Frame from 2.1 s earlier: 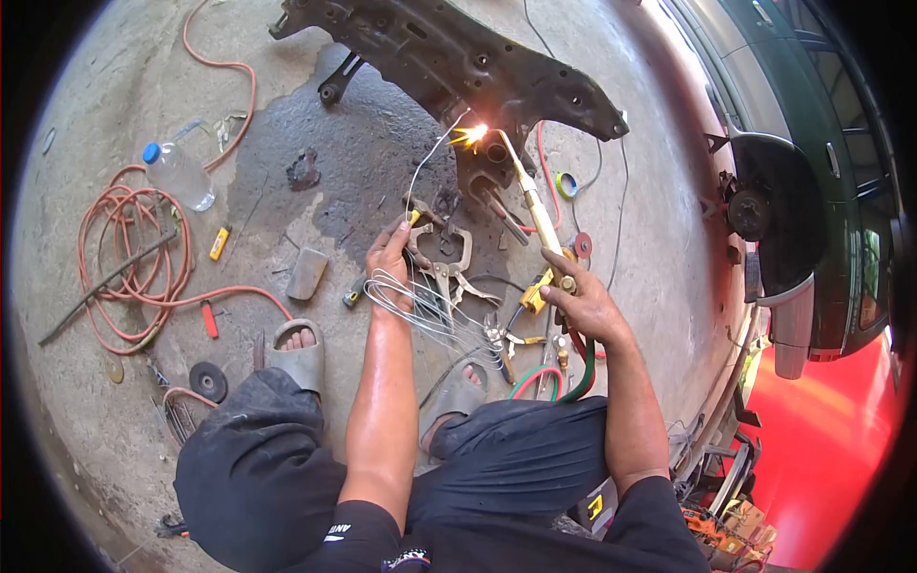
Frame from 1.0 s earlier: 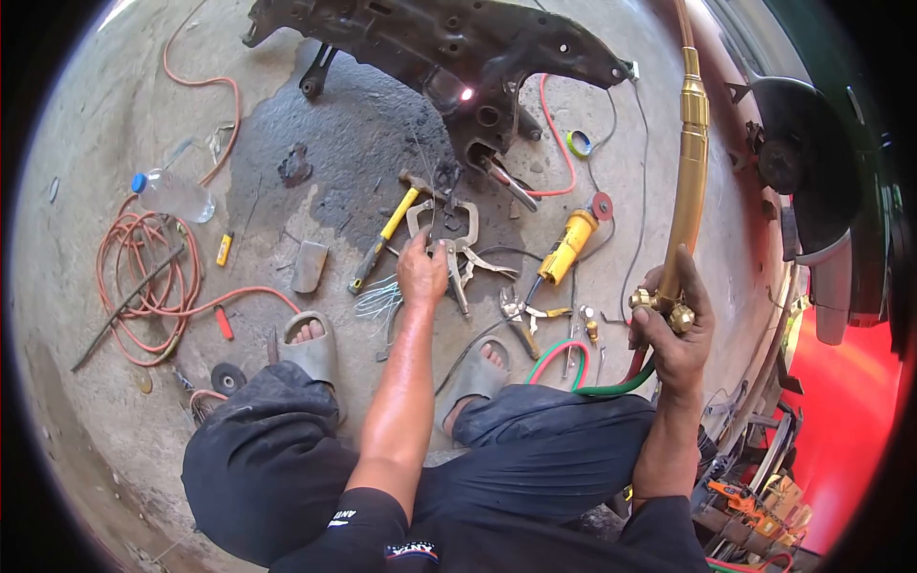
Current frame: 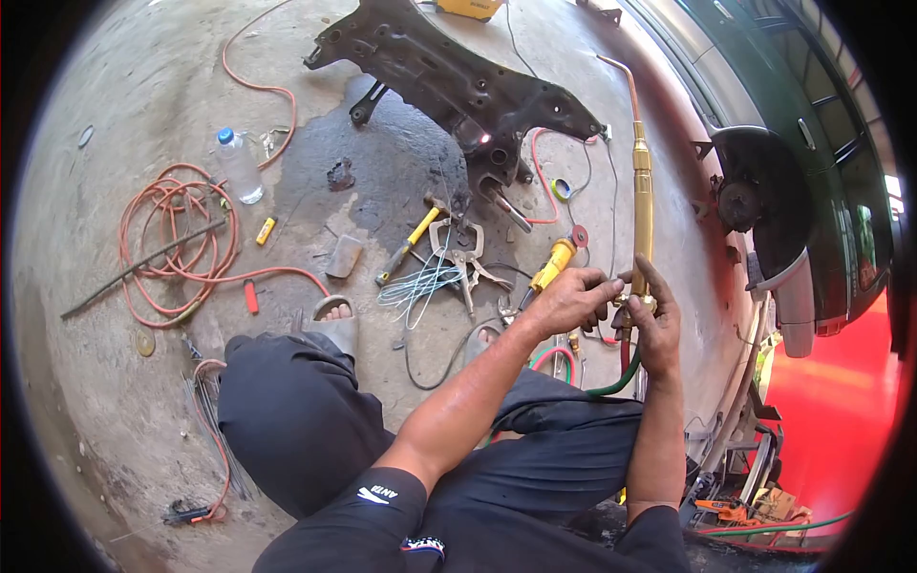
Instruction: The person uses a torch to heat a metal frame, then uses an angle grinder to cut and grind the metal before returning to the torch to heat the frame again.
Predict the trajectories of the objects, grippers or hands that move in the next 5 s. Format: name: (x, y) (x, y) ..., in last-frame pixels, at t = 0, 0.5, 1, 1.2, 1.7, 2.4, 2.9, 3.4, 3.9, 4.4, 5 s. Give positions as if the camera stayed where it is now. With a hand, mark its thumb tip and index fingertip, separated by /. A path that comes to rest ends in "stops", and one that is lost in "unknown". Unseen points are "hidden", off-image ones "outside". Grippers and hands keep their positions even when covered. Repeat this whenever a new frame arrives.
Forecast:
brass gas torch: (643, 212) (607, 191) (679, 211) (699, 265) (607, 387) (597, 381) stops
left hand: (619, 283)/(609, 305) (598, 269)/(596, 281) (606, 276)/(604, 273) (603, 295)/(598, 285) (582, 249)/(576, 236) (206, 364)/(208, 350) (309, 372)/(313, 362) (290, 383)/(291, 374) (282, 381)/(281, 374) (268, 341)/(265, 332) (437, 233)/(431, 222)
right hand: (628, 298)/(637, 255) (605, 278)/(608, 233) (657, 256)/(670, 238) (688, 288)/(693, 275) (584, 371)/(581, 376) (554, 370)/(558, 375) (577, 369)/(579, 372) (588, 375)/(588, 377) (583, 380)/(581, 383) (577, 348)/(581, 348) (540, 269)/(551, 280)

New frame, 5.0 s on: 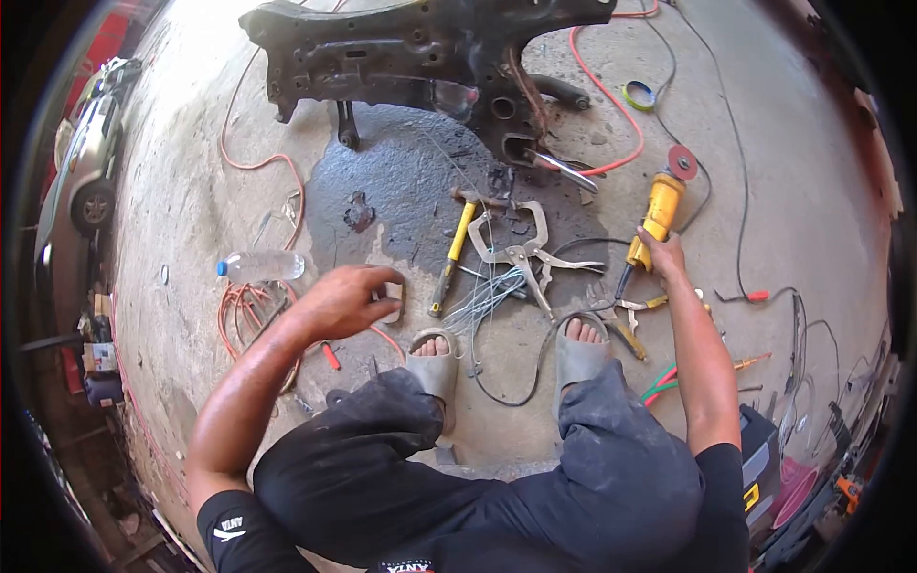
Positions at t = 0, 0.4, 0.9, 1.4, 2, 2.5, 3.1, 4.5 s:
yellow angle grinder: (658, 215) (664, 221) (747, 326) (74, 420) (150, 362) (367, 165) (403, 112) (403, 119)
left hand: (398, 306)/(399, 282) (420, 320)/(426, 297) (289, 383)/(293, 261) unknown
right hand: (637, 229)/(663, 234) (654, 228)/(652, 233) (727, 460)/(695, 336) (181, 526)/(171, 439) (258, 472)/(210, 456) (353, 181)/(353, 174) (402, 117)/(385, 121) (398, 122)/(395, 125)

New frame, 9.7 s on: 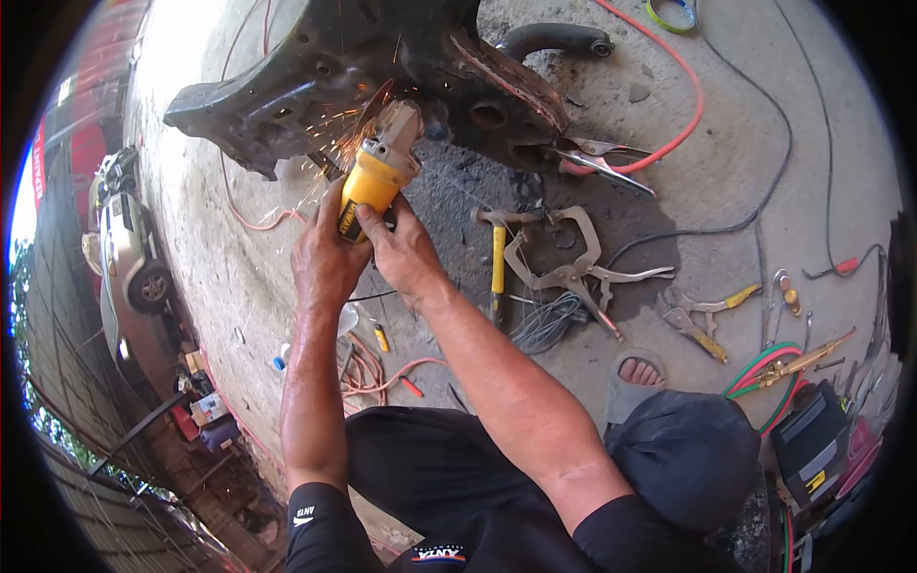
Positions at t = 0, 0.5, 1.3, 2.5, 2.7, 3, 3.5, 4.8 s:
yellow angle grinder: (372, 179) (375, 179) (341, 201) (446, 203) (422, 188) (436, 189) (459, 177) (474, 172)
left hand: (370, 228)/(341, 179) (374, 228)/(344, 180) (369, 242)/(332, 214) (490, 289)/(452, 218) (466, 261)/(427, 202) (468, 250)/(428, 197) (486, 232)/(448, 186) (512, 216)/(459, 172)
right hand: (358, 208)/(377, 182) (362, 208)/(379, 183) (318, 245)/(370, 195) (460, 270)/(488, 217) (441, 245)/(461, 206) (446, 240)/(472, 196) (467, 234)/(495, 184) (469, 226)/(503, 186)

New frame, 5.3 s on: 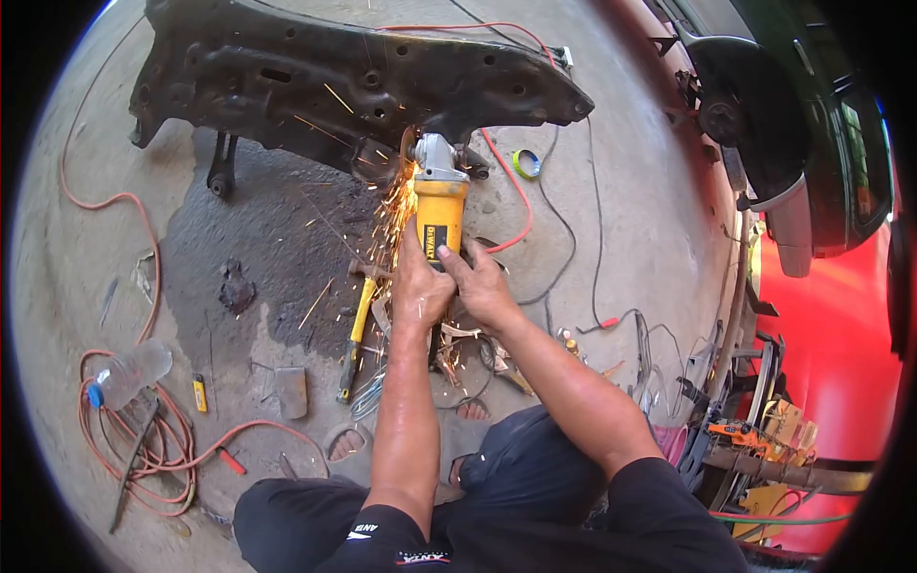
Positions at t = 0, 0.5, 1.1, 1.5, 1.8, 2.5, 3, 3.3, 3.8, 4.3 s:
yellow angle grinder: (438, 215) (439, 214) (440, 215) (440, 215) (440, 215) (439, 216) (375, 269) (390, 264) (330, 142) (285, 171)
yellow-handled hammer: (358, 327) (358, 327) (358, 327) (358, 327) (358, 327) (358, 327) (358, 327) (358, 327) (361, 310) (365, 234)
left hand: (454, 255)/(411, 216) (454, 253)/(415, 215) (455, 253)/(417, 220) (454, 252)/(416, 217) (454, 254)/(417, 220) (455, 253)/(416, 219) (411, 306)/(381, 274) (406, 319)/(365, 257) (294, 136)/(350, 106) (250, 168)/(304, 131)
right hand: (442, 250)/(447, 235) (441, 248)/(445, 235) (442, 249)/(443, 238) (442, 249)/(442, 240) (441, 248)/(441, 238) (439, 248)/(443, 240) (383, 329)/(397, 282) (384, 335)/(400, 268) (356, 309)/(341, 305) (310, 412)/(304, 382)

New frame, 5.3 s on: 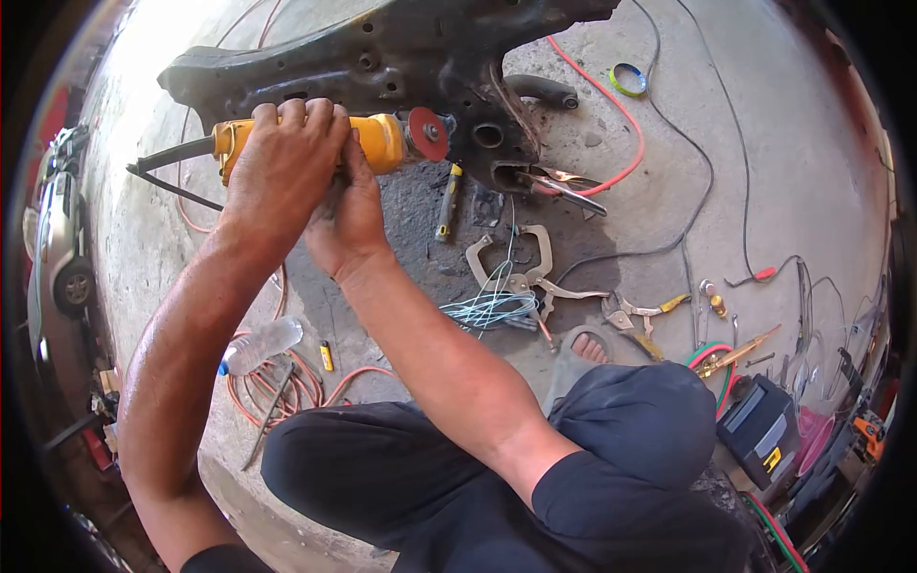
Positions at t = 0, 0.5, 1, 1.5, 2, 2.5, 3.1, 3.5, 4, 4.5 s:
yellow angle grinder: (337, 146) (340, 128) (339, 120) (348, 112) (347, 116) (331, 122) (341, 112) (343, 110) (345, 110) (328, 130)
left hand: (312, 152)/(325, 110) (317, 135)/(334, 100) (308, 127)/(338, 83) (321, 105)/(352, 69) (314, 115)/(347, 74) (295, 125)/(335, 78) (310, 106)/(349, 66) (309, 105)/(349, 66) (319, 105)/(349, 71) (298, 136)/(325, 90)
right hand: (363, 131)/(320, 114) (368, 116)/(325, 102) (365, 104)/(327, 94) (376, 97)/(335, 79) (372, 102)/(330, 90) (358, 106)/(311, 94) (366, 95)/(324, 81) (371, 91)/(323, 79) (373, 93)/(326, 80) (348, 114)/(306, 108)

